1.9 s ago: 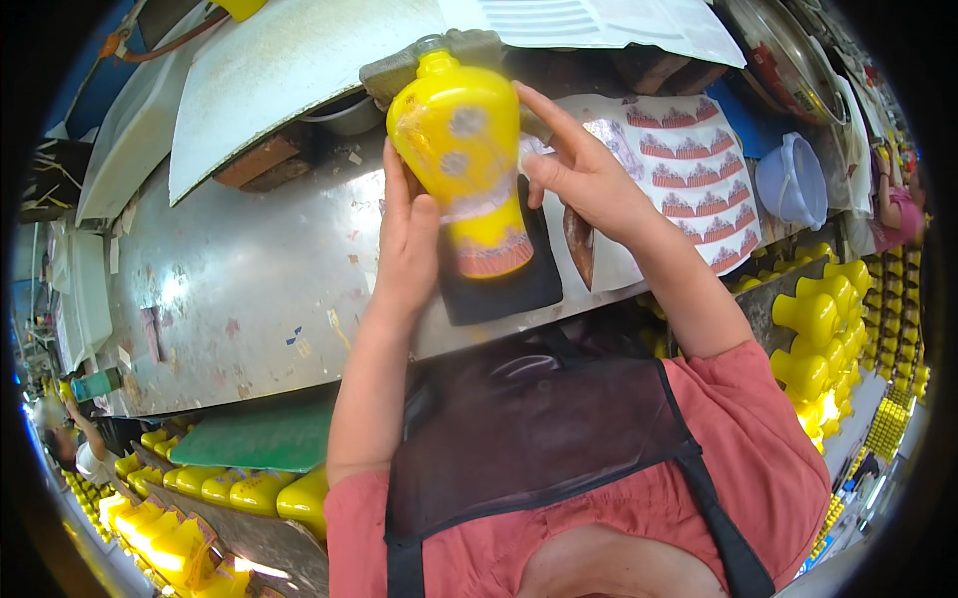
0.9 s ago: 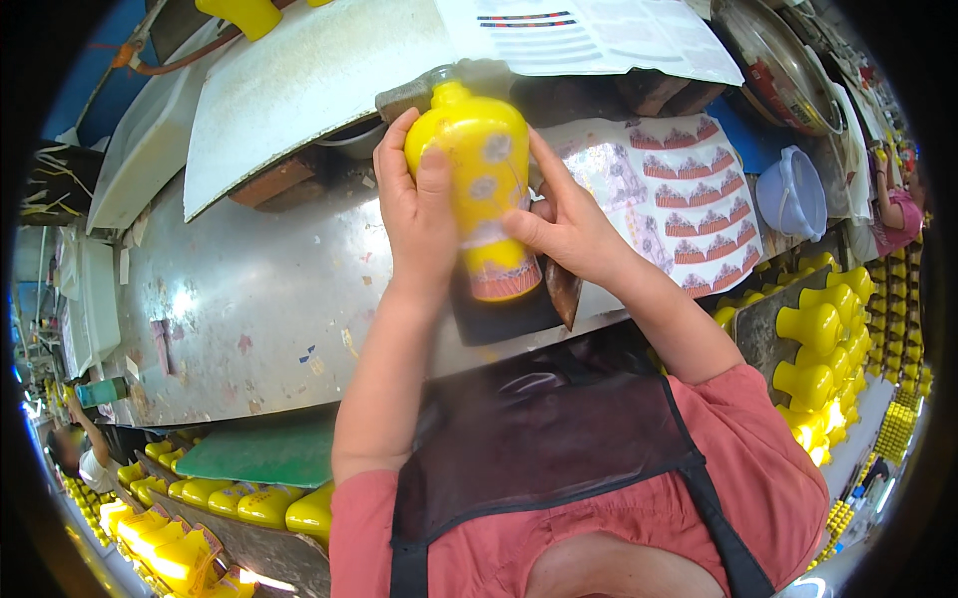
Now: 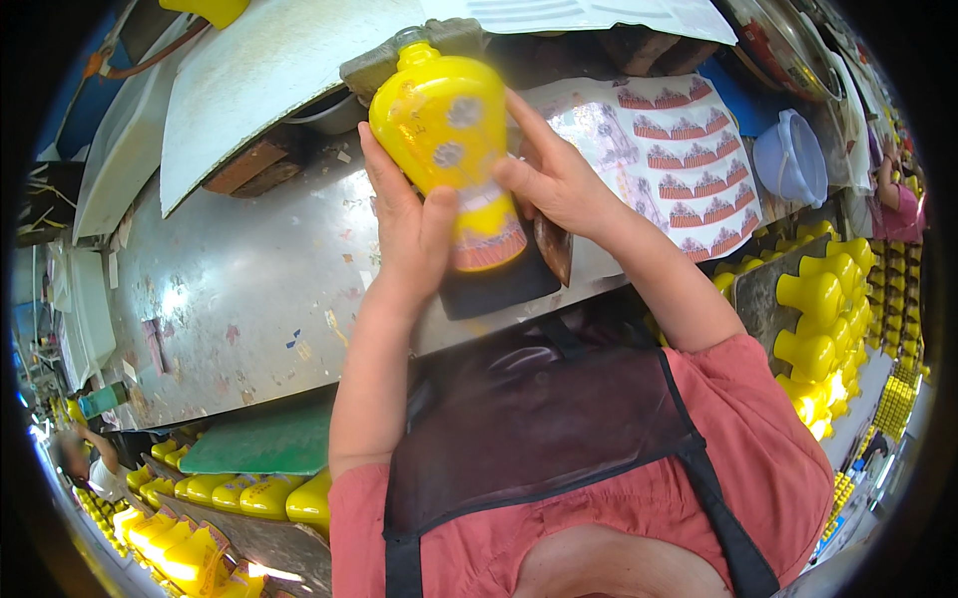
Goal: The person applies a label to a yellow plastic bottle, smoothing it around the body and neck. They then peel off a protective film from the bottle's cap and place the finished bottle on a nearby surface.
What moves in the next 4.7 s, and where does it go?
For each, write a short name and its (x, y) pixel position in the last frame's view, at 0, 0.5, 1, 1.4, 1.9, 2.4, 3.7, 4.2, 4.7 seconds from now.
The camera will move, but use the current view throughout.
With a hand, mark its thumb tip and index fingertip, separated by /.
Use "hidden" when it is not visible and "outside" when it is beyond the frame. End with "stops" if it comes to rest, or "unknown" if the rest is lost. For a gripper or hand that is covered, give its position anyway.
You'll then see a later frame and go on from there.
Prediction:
yellow bottle with flower decals: (452, 155) (449, 155) (449, 154) (453, 150) (454, 152) (453, 153) (468, 145) (468, 143) (455, 147)
flat brown scraper: (552, 242) (552, 243) (556, 240) (562, 219) (539, 195) (545, 183) (585, 234) (600, 231) (595, 254)
left hand: (450, 184)/(364, 127) (450, 185)/(364, 127) (447, 184)/(361, 128) (460, 182)/(365, 124) (468, 192)/(370, 124) (461, 193)/(378, 125) (543, 228)/(387, 156) (537, 234)/(402, 149) (513, 258)/(414, 157)
right hand: (490, 169)/(496, 92) (488, 167)/(496, 93) (491, 165)/(496, 98) (490, 132)/(499, 61) (451, 116)/(465, 56) (459, 120)/(434, 66) (534, 114)/(481, 132) (547, 112)/(508, 129) (548, 145)/(519, 119)

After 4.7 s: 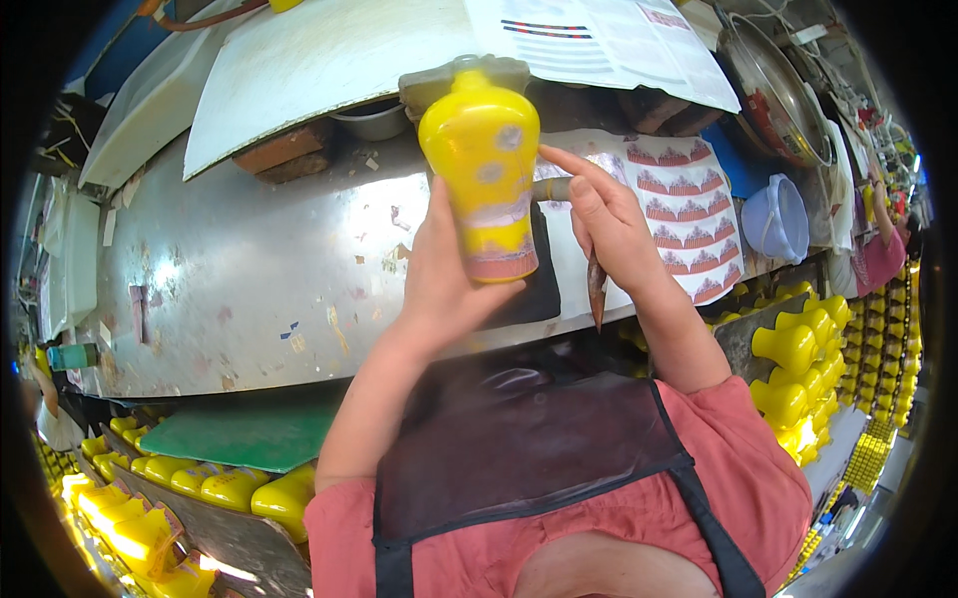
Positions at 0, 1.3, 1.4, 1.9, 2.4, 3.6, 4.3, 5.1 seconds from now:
flat brown scraper: (596, 284) (564, 260) (560, 260) (552, 257) (554, 259) (558, 261) (557, 264) (571, 252)
left hand: (519, 282)/(446, 174) (515, 273)/(445, 176) (523, 279)/(437, 171) (495, 176)/(466, 115) (500, 191)/(491, 118) (475, 199)/(408, 124) (478, 202)/(407, 125) (481, 208)/(410, 122)
right hand: (569, 182)/(544, 157) (527, 184)/(535, 128) (520, 181)/(531, 122) (505, 178)/(518, 121) (514, 177)/(519, 122) (507, 193)/(529, 111) (507, 196)/(529, 119) (527, 178)/(543, 102)

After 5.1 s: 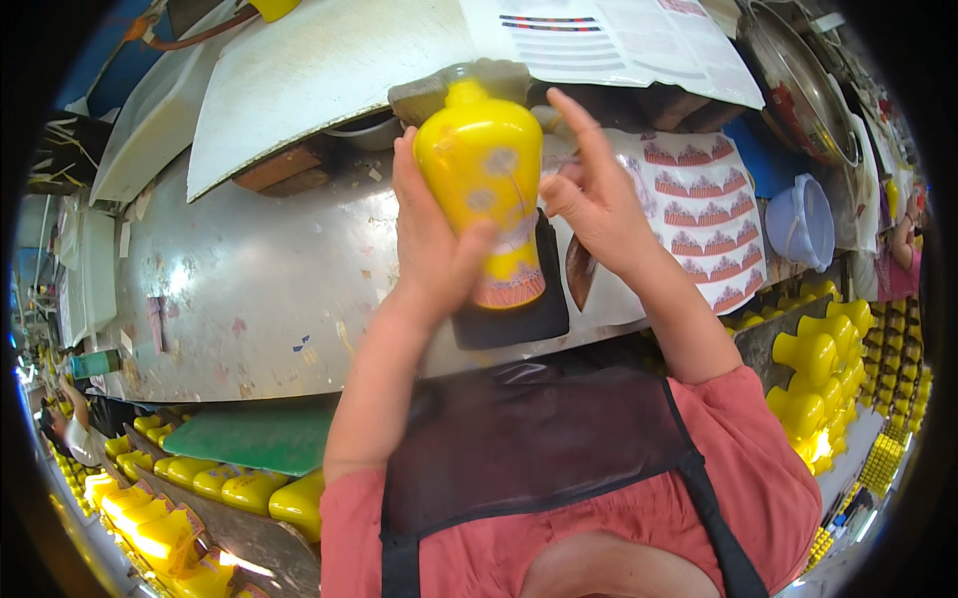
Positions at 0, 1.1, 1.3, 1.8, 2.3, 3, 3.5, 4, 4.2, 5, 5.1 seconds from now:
flat brown scraper: (579, 269) (593, 191) (577, 106) (505, 237) (558, 283) (557, 275) (555, 277) (483, 180) (503, 174) (496, 284) (502, 281)
left hand: (485, 223)/(405, 134) (510, 225)/(428, 136) (508, 227)/(424, 135) (446, 174)/(420, 113) (492, 209)/(419, 133) (507, 227)/(413, 130) (499, 229)/(404, 140) (512, 226)/(404, 139) (474, 203)/(394, 142) (370, 200)/(419, 153) (361, 201)/(418, 153)
right hand: (531, 193)/(548, 104) (534, 98)/(521, 87) (575, 36)/(558, 42) (518, 292)/(500, 297) (498, 218)/(536, 131) (511, 202)/(531, 117) (514, 215)/(528, 136) (511, 185)/(496, 157) (534, 193)/(522, 184) (522, 283)/(506, 283) (536, 271)/(522, 261)

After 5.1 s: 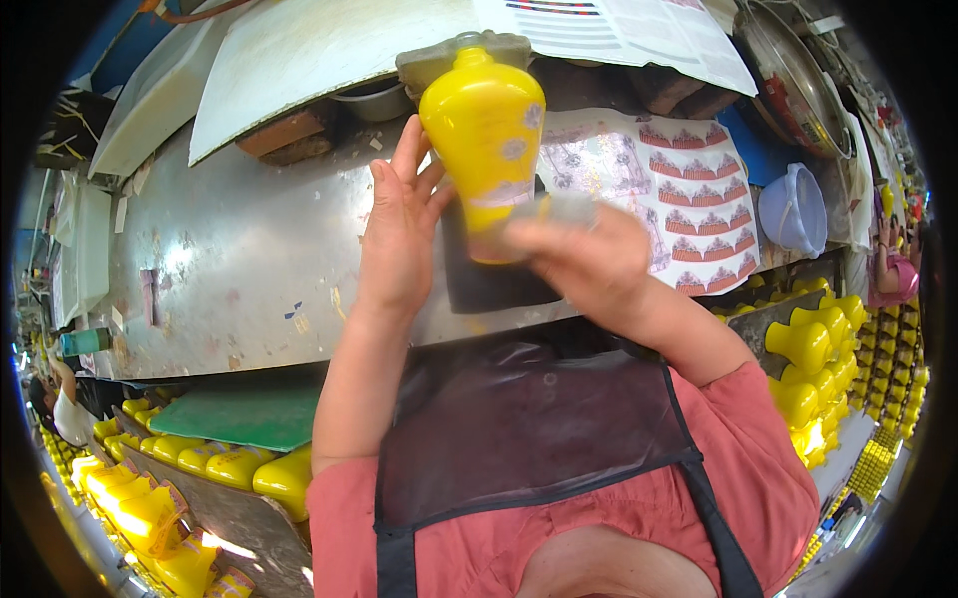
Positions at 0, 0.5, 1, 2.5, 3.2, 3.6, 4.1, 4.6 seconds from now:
flat brown scraper: (500, 238) (498, 251) (602, 172) (558, 199) (557, 191) (553, 193) (521, 87) (483, 111)
left hand: (365, 154)/(420, 118) (355, 165)/(436, 112) (345, 175)/(445, 119) (470, 129)/(406, 89) (456, 88)/(458, 77) (448, 95)/(445, 80) (456, 114)/(430, 72) (442, 111)/(428, 73)
right hand: (534, 231)/(520, 216) (536, 244)/(510, 231) (600, 195)/(601, 166) (516, 123)/(529, 60) (494, 123)/(498, 75) (493, 141)/(473, 101) (508, 78)/(497, 55) (522, 145)/(489, 134)

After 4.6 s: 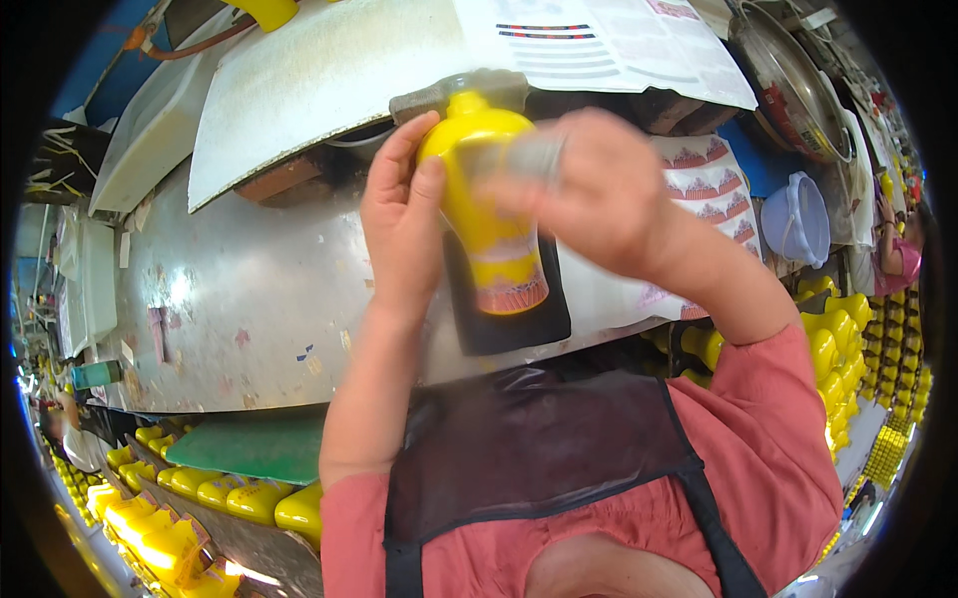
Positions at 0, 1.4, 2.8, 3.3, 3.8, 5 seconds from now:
flat brown scraper: (482, 164) (500, 154) (564, 261) (564, 264) (565, 280) (587, 266)
left hand: (440, 159)/(423, 117) (413, 141)/(431, 114) (396, 170)/(399, 145) (450, 181)/(390, 137) (473, 229)/(387, 171) (444, 213)/(411, 168)
right hand: (523, 195)/(489, 191) (510, 155)/(510, 123) (525, 189)/(515, 113) (504, 221)/(508, 113) (514, 237)/(521, 131) (546, 204)/(539, 151)

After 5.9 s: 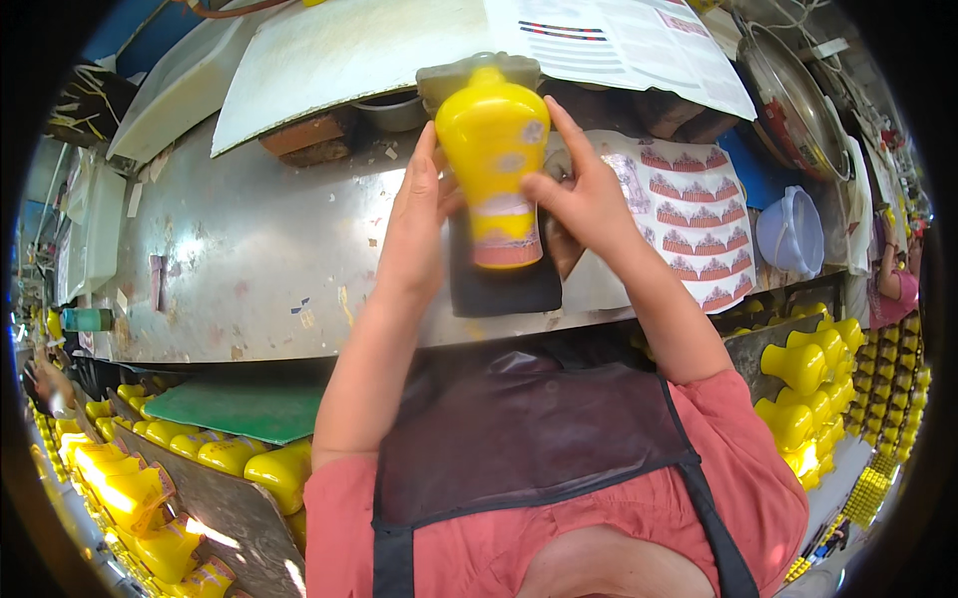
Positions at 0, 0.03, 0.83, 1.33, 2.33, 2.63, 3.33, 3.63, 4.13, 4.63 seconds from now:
flat brown scraper: (563, 244) (573, 237) (600, 219) (559, 201) (588, 237) (553, 263) (557, 257) (550, 267) stops
left hand: (412, 151)/(435, 125) (405, 152)/(433, 125) (415, 119)/(454, 100) (475, 136)/(459, 97) (474, 171)/(421, 126) (469, 168)/(440, 134) (490, 194)/(445, 141) (496, 199)/(444, 133) (503, 197)/(439, 136) (489, 197)/(440, 138)
right hand: (538, 175)/(552, 110) (540, 175)/(548, 117) (561, 161)/(557, 121) (563, 217)/(570, 204) (572, 167)/(558, 150) (521, 201)/(537, 136) (526, 187)/(544, 114) (514, 196)/(547, 121) (514, 194)/(546, 118) (505, 198)/(546, 123)

